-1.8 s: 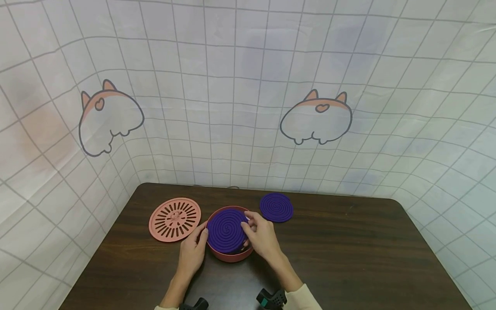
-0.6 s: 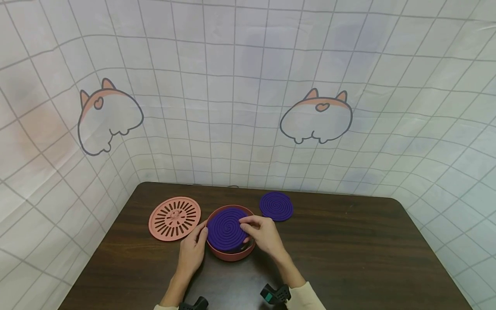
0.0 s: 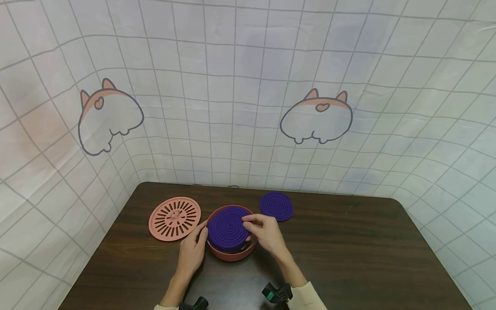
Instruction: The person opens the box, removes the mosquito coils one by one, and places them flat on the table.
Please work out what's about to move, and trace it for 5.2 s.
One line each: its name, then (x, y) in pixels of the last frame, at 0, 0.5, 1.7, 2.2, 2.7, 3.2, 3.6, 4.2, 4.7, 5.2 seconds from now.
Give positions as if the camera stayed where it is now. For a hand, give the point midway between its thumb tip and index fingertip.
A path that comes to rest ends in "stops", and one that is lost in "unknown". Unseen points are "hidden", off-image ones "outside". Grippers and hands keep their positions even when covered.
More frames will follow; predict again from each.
purple spiral mosquito coil: (229, 226) (235, 222) (257, 210) (268, 205) (279, 202) (289, 201) (296, 202) (302, 203) (307, 204) (311, 205)
right hand: (242, 220) (248, 215) (268, 205) (279, 202) (289, 200) (299, 200) (304, 202) (310, 203) (313, 204) (317, 206)

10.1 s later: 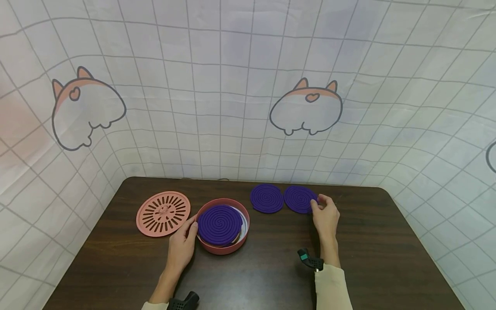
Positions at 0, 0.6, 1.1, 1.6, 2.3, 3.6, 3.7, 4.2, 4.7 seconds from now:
right hand: (312, 196) (311, 191) (305, 189) (302, 188) (286, 188) (257, 197) (254, 198) (245, 204) (238, 210)

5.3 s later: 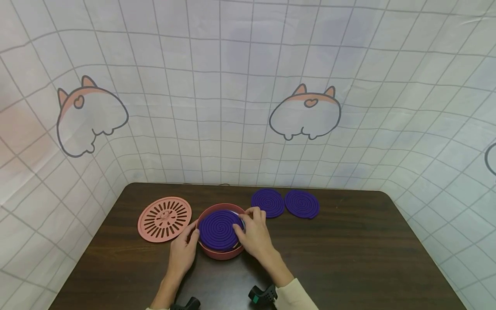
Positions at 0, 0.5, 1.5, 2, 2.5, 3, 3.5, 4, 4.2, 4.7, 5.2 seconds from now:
purple spiral mosquito coil: (220, 230) (220, 230) (219, 229) (218, 228) (218, 228) (218, 229) (218, 229) (222, 226) (226, 223) (236, 214) (244, 209)
right hand: (236, 218) (236, 219) (234, 217) (232, 215) (229, 220) (229, 222) (230, 222) (236, 219) (239, 216) (249, 209) (257, 205)

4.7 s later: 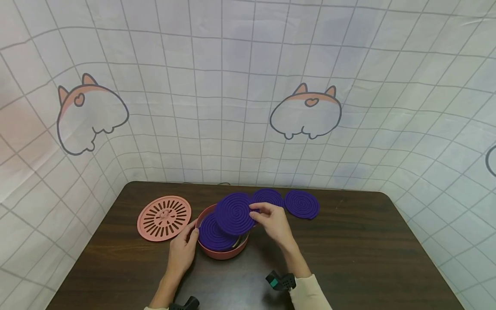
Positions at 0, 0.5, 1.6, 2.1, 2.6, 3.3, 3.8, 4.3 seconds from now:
purple spiral mosquito coil: (236, 214) (243, 209) (263, 199) (274, 196) (283, 194) (293, 191) (302, 191) (313, 190)
right hand: (249, 209) (257, 204) (275, 198) (285, 195) (291, 193) (302, 191) (310, 192) (320, 193)

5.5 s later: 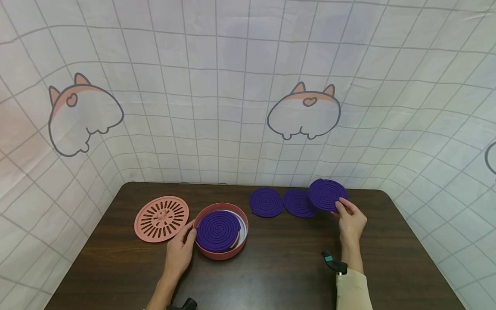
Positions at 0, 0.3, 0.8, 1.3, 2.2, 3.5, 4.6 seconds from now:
purple spiral mosquito coil: (328, 195) (331, 197) (334, 200) (337, 202) stops
right hand: (333, 198) (335, 200) (338, 203) (339, 205) (339, 207) (341, 211) (346, 210)

